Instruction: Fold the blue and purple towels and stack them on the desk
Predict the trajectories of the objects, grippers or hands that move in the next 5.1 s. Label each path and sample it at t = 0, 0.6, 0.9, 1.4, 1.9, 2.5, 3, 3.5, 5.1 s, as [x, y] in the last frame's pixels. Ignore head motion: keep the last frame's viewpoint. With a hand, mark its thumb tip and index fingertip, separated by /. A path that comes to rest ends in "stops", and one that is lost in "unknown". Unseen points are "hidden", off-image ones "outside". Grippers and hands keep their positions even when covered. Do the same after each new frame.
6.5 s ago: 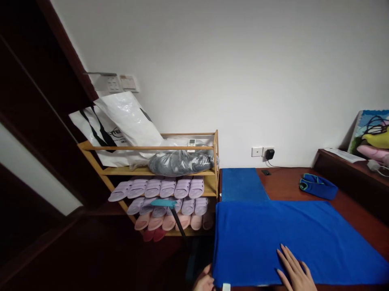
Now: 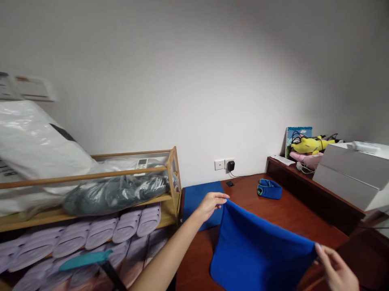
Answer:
royal blue towel with white tag: [258, 252] [250, 258] [240, 256] [233, 282] outside [213, 264] [210, 239] [210, 233] hidden
left hand: [229, 201]/[229, 198] [196, 211]/[197, 209] [182, 223]/[181, 220] [165, 245]/[162, 243] outside [173, 247]/[172, 244] [182, 223]/[174, 231] [183, 216]/[181, 212] unknown

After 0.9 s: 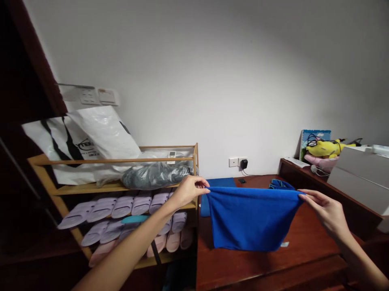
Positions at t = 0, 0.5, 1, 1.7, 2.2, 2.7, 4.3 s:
royal blue towel with white tag: [252, 218] [246, 231] [240, 241] [229, 233] [224, 219] [224, 216] hidden
left hand: [211, 190]/[209, 190] [200, 202]/[198, 201] [183, 236]/[181, 228] [199, 214]/[197, 214] [202, 203]/[196, 208] [202, 199]/[201, 196] unknown
right hand: [301, 197]/[300, 192] [293, 197]/[292, 194] [307, 218]/[305, 211] [259, 207]/[260, 208] [248, 200]/[248, 203] [239, 197]/[240, 196] unknown

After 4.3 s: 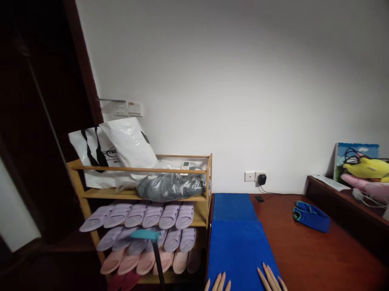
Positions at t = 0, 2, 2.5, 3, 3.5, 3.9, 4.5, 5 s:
royal blue towel with white tag: hidden hidden outside outside outside [251, 283] [246, 262] [243, 252]

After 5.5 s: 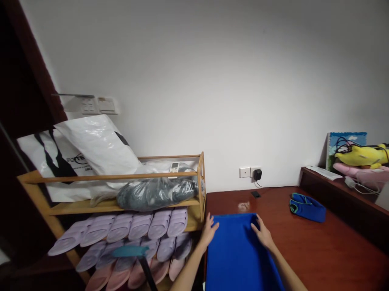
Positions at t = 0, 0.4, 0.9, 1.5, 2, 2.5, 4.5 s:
royal blue towel with white tag: [239, 255] [238, 253] [242, 262] [244, 275] [244, 276] [243, 277] [239, 241]
left hand: [220, 224]/[216, 214] [227, 243]/[226, 228] [231, 276]/[230, 252] outside/[224, 285] outside/[222, 290] outside outside/[229, 273]
right hand: [253, 225]/[256, 216] [247, 236]/[251, 225] [248, 264]/[249, 245] outside/[266, 283] outside/[269, 286] outside/[268, 286] [254, 290]/[252, 266]

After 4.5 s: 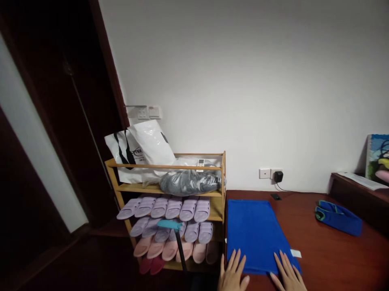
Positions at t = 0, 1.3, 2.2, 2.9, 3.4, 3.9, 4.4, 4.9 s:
royal blue towel with white tag: [257, 233] [251, 212] [249, 209] stops
blue towel with green trim: [339, 218] [339, 218] [335, 210] [328, 223] [321, 281] outside outside outside
left hand: [249, 280]/[247, 256] [240, 240]/[242, 228] [237, 236]/[241, 225] [239, 236]/[242, 225] [269, 268]/[275, 258] outside outside/[250, 286] outside
right hand: [271, 278]/[269, 257] [262, 238]/[264, 228] [321, 218]/[323, 211] [324, 244]/[317, 236] outside [321, 276]/[317, 267] [310, 276]/[314, 268] [266, 243]/[263, 231]

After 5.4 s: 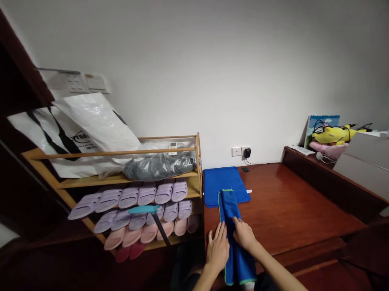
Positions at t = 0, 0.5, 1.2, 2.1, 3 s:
blue towel with green trim: [234, 236] [242, 231] [249, 230] [253, 228] [261, 228]
right hand: [238, 231]/[232, 219] [257, 224]/[252, 217] [284, 215]/[280, 213] [285, 220]/[281, 213] [279, 220]/[277, 217]

